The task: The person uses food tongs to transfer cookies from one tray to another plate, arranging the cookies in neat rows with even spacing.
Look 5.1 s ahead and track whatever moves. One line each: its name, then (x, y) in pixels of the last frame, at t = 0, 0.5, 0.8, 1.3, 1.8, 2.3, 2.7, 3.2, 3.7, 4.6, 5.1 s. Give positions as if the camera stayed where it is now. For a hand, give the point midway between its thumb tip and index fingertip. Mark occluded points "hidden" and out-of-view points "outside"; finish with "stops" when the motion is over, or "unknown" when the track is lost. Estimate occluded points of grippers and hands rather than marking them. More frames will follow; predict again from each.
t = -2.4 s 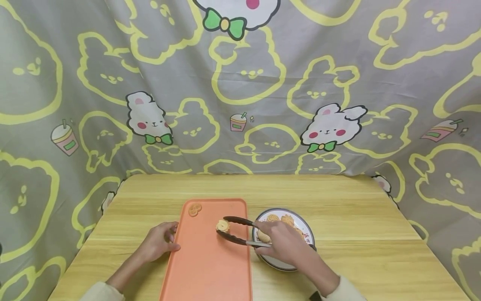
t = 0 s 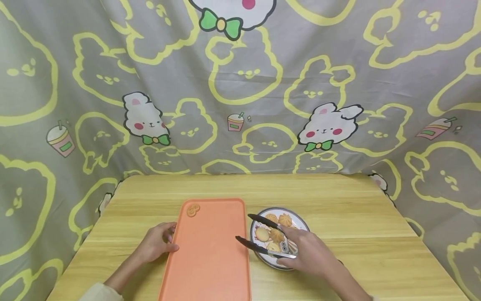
metal tongs with black tips: (272, 239) (244, 226) (231, 219) (220, 218) (215, 217) (215, 218) (219, 220) (230, 224) (258, 229) (310, 252) (323, 262)
brown pretzel-shaped cookie: (192, 210) (192, 210) (192, 210) (192, 210) (192, 210) (194, 209) (197, 212) (205, 217) (231, 220) (278, 236) (291, 246)
right hand: (279, 245) (246, 228) (231, 222) (219, 223) (214, 226) (216, 228) (218, 223) (232, 228) (263, 234) (319, 258) (330, 271)

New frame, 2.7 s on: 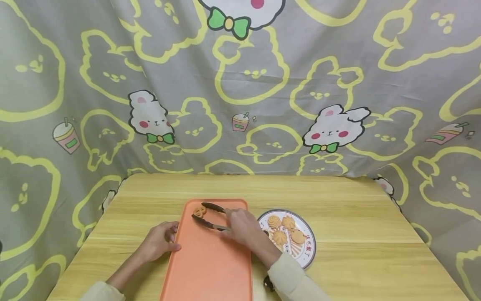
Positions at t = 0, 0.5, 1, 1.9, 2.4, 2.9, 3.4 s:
metal tongs with black tips: (222, 221) (233, 225) (262, 231) (314, 255) (327, 266) (326, 267) (327, 239)
brown pretzel-shaped cookie: (200, 212) (208, 217) (235, 221) (282, 238) (295, 249) stops
right hand: (221, 224) (235, 229) (267, 236) (324, 262) (335, 276) (335, 276) (332, 245)

